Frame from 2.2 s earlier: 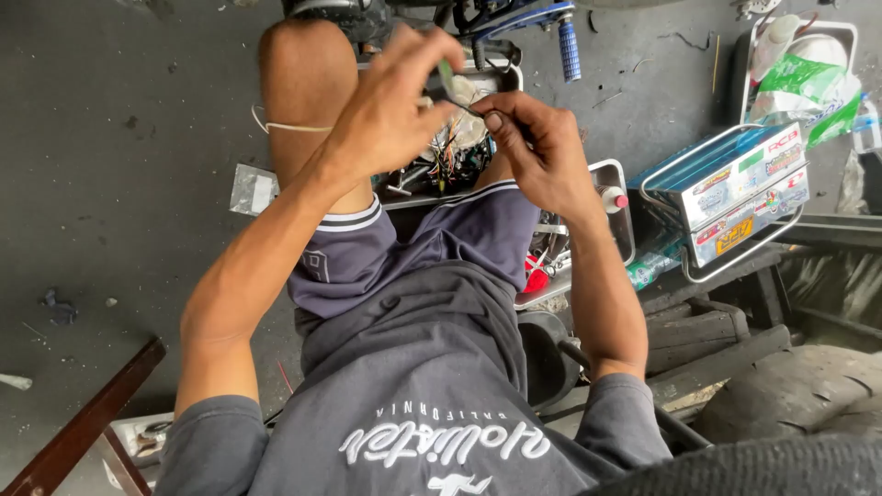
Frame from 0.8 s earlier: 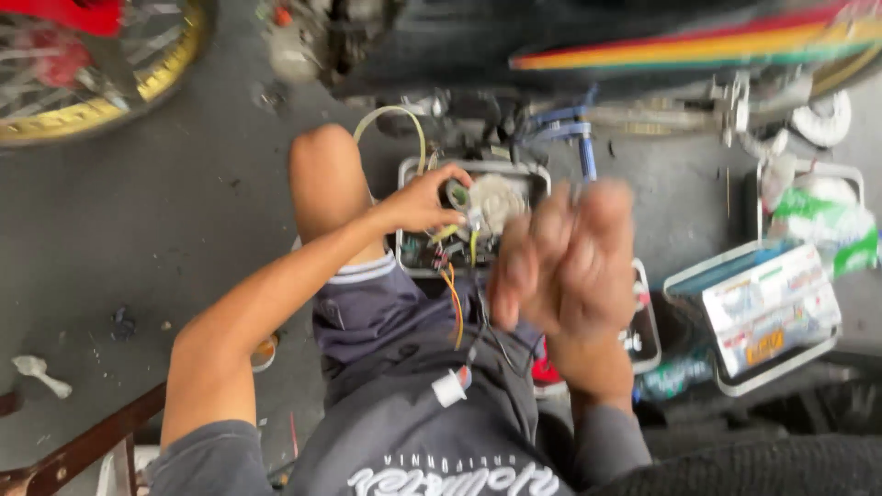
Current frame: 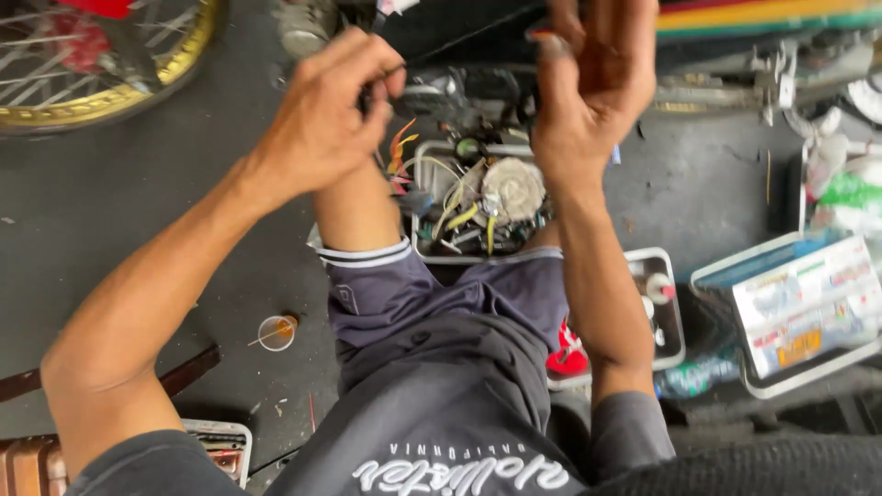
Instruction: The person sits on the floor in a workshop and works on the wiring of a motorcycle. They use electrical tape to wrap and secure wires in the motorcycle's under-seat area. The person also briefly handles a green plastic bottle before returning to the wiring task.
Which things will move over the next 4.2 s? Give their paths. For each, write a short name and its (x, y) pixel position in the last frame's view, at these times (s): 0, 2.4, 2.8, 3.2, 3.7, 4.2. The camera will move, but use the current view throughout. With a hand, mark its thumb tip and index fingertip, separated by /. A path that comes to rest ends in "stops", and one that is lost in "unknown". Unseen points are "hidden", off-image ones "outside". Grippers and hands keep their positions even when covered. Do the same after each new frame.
black electrical tape roll: (469, 147) (502, 17) (583, 110) (670, 149) (653, 179) (644, 181)
black and cream wire harness with connector: (407, 131) outside (387, 68) (476, 168) (534, 165) (496, 174)
right hand: (557, 26)/outside (486, 43)/(478, 9) (579, 112)/(577, 95) (710, 149)/(706, 138) (662, 191)/(663, 166) (638, 203)/(659, 164)

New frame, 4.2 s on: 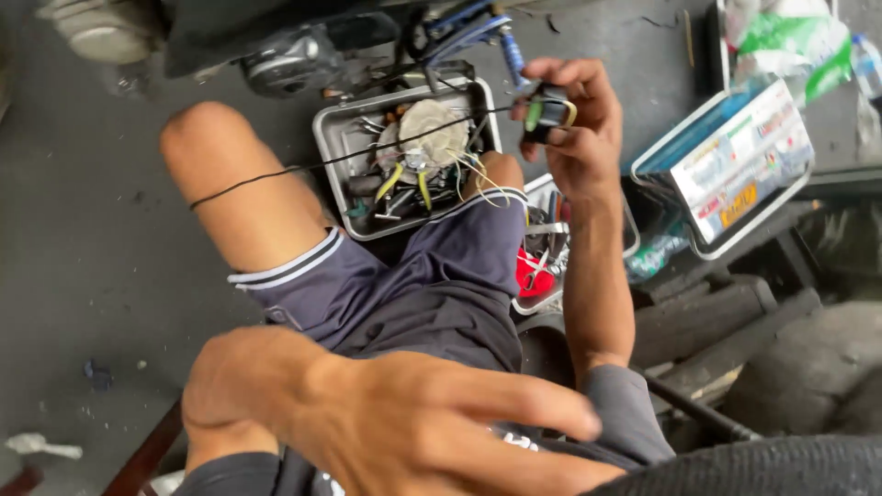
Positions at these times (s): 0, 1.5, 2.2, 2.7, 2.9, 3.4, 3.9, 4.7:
black electrical tape roll: (546, 113) (505, 146) (468, 128) (491, 124) (509, 107) (472, 148) (501, 139) (464, 117)
black and cream wire harness with connector: (386, 146) (327, 166) (300, 156) (305, 166) (305, 167) (301, 166) (463, 153) (291, 186)
left hand: outside (461, 97)/(479, 93) (466, 88)/(480, 83) (472, 101)/(477, 101) (470, 101)/(474, 101) (470, 101)/(478, 102) (465, 110)/(467, 114) (447, 90)/(448, 96)
right hand: (548, 136)/(558, 86) (547, 183)/(484, 108) (456, 157)/(457, 95) (459, 169)/(527, 44) (535, 101)/(522, 76) (465, 165)/(438, 161) (517, 119)/(509, 101) (452, 133)/(484, 100)

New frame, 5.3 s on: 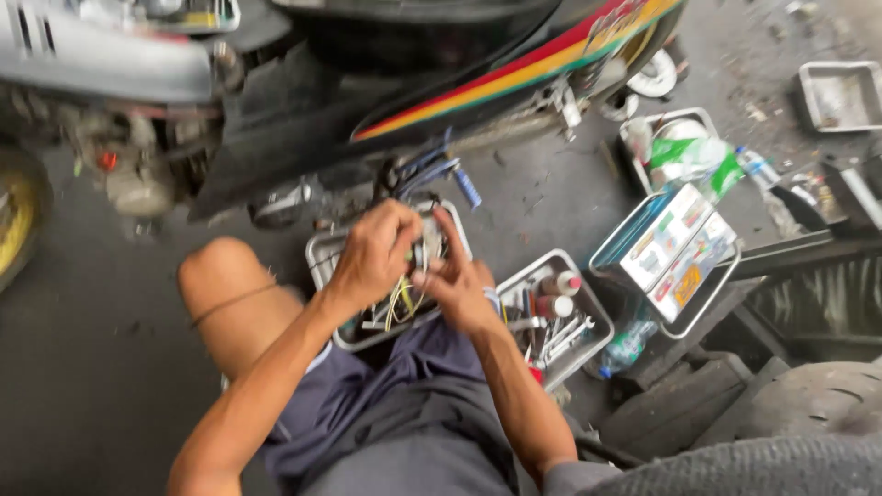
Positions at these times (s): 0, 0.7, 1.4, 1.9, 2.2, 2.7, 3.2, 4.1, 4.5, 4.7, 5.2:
black electrical tape roll: (429, 248) (451, 250) (410, 287) (355, 331) (398, 337) (468, 348) (408, 300) (655, 321) (771, 360) (835, 381) (531, 188)
black and cream wire harness with connector: (400, 296) (426, 236) (382, 240) (271, 331) (375, 298) (448, 269) (399, 216) (414, 250) (602, 266) (539, 296) (362, 246)
left hand: (414, 224)/(413, 232) (420, 234)/(426, 233) (356, 238)/(352, 236) (324, 319)/(332, 312) (364, 298)/(374, 302) (461, 285)/(470, 301) (428, 263)/(437, 277) (262, 218)/(256, 152) (426, 225)/(429, 210) (406, 299)/(434, 255) (78, 304)/(101, 291)
right hand: (417, 279)/(438, 220) (481, 268)/(476, 208) (424, 268)/(405, 263) (345, 331)/(332, 317) (379, 315)/(366, 308) (472, 320)/(461, 316) (411, 320)/(402, 289) (776, 319)/(719, 292) outside (848, 411)/outside (524, 234)/(604, 174)

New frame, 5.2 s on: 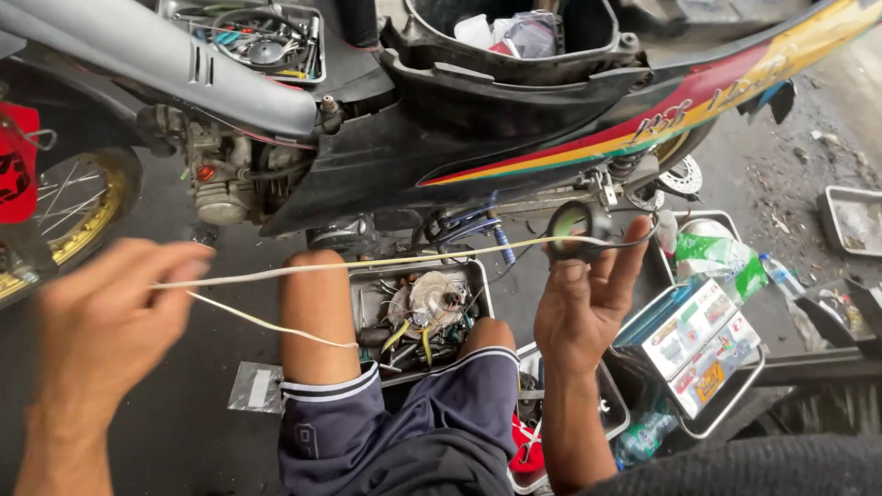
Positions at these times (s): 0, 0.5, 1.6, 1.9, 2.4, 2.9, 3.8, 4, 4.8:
black electrical tape roll: (577, 231) (436, 267) (429, 298) (446, 286) (440, 297) (435, 275) (447, 322) (433, 297) (435, 318)
black and cream wire harness with connector: (427, 256) (388, 281) (450, 323) (430, 293) (452, 288) (439, 290) (444, 305) (424, 306) (448, 310)
left hand: (183, 265)/(203, 258) (277, 303)/(278, 263) (435, 320)/(441, 270) (432, 272)/(417, 232) (446, 295)/(453, 276) (438, 314)/(439, 254) (427, 347)/(451, 318) (426, 319)/(427, 270) (434, 353)/(449, 324)
right hand: (568, 270)/(643, 229) (434, 287)/(496, 242) (456, 286)/(455, 291) (445, 296)/(446, 306) (459, 292)/(453, 287) (446, 300)/(449, 293) (457, 311)/(449, 307) (454, 311)/(444, 309) (461, 312)/(461, 319)

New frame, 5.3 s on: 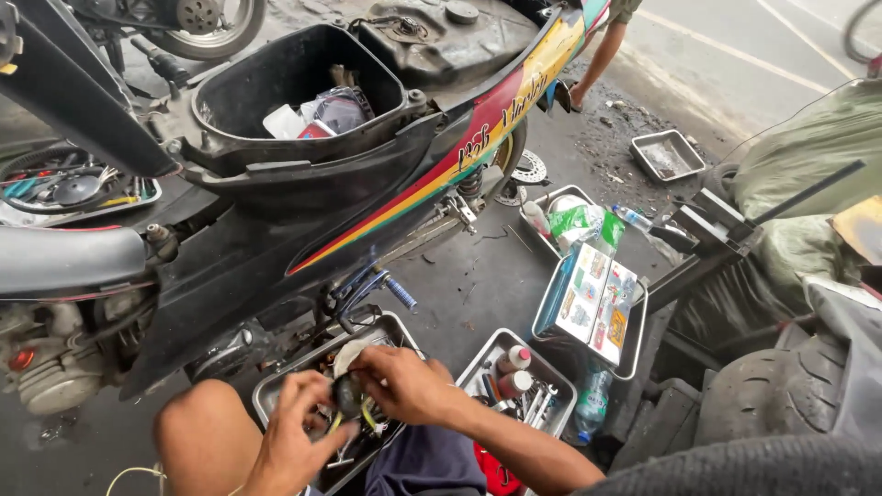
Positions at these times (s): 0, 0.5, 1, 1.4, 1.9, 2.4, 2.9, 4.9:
black electrical tape roll: (346, 395) (340, 367) (332, 386) (346, 361) (334, 353) (339, 361) (310, 375) (297, 420)
black and cream wire harness with connector: (356, 386) (212, 482) (358, 388) (341, 386) outside (328, 379) (339, 381) (338, 382)
left hand: (354, 428)/(338, 398) (357, 415)/(331, 349) (345, 398)/(344, 364) (342, 373)/(303, 354) (345, 371)/(336, 341) (323, 386)/(308, 394) (330, 397)/(312, 357) (303, 426)/(302, 398)
right hand: (362, 380)/(353, 372) (354, 384)/(364, 387) (361, 375)/(365, 376) (359, 386)/(360, 391) (368, 376)/(361, 370) (354, 390)/(346, 391) (342, 390)/(356, 398) (340, 397)/(336, 391)

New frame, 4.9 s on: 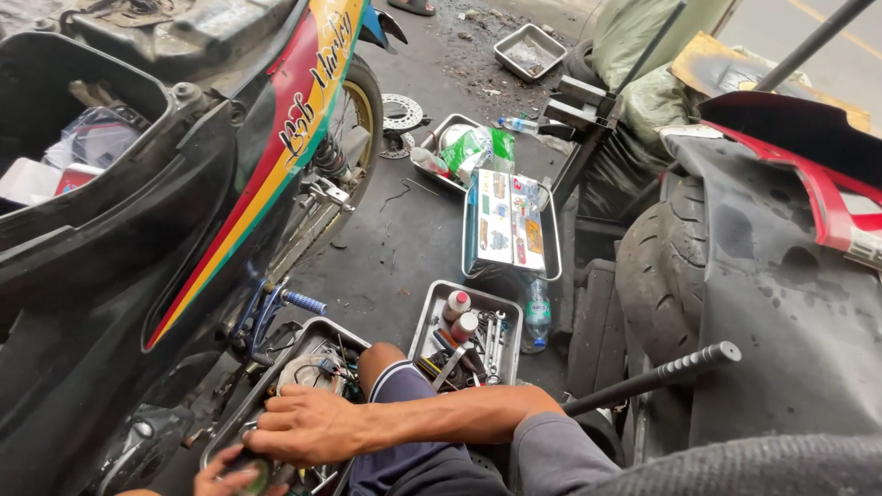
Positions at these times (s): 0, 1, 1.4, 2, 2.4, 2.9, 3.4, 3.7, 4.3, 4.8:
black electrical tape roll: (248, 473) (235, 467) (278, 487) (268, 462) (261, 446) (275, 476) (236, 481) (234, 445) (246, 404) (249, 417)
black and cream wire harness with connector: (252, 431) (249, 485) (265, 450) (251, 446) outside (257, 457) (245, 468) (234, 493) (254, 428) (260, 427)
left hand: (256, 475)/(245, 448) (232, 471)/(214, 448) outside/(293, 482) outside/(213, 454) (253, 469)/(258, 447) outside/(277, 477) (244, 482)/(242, 450) (228, 483)/(229, 430) (273, 476)/(260, 485) (247, 477)/(214, 406)
right hand: (260, 445)/(255, 440) outside (271, 456)/(287, 454) (258, 437)/(257, 429) (254, 479)/(265, 470) (283, 443)/(254, 457) (251, 485)/(254, 468) (260, 451)/(270, 460) (267, 396)/(273, 415) (287, 405)/(293, 403)

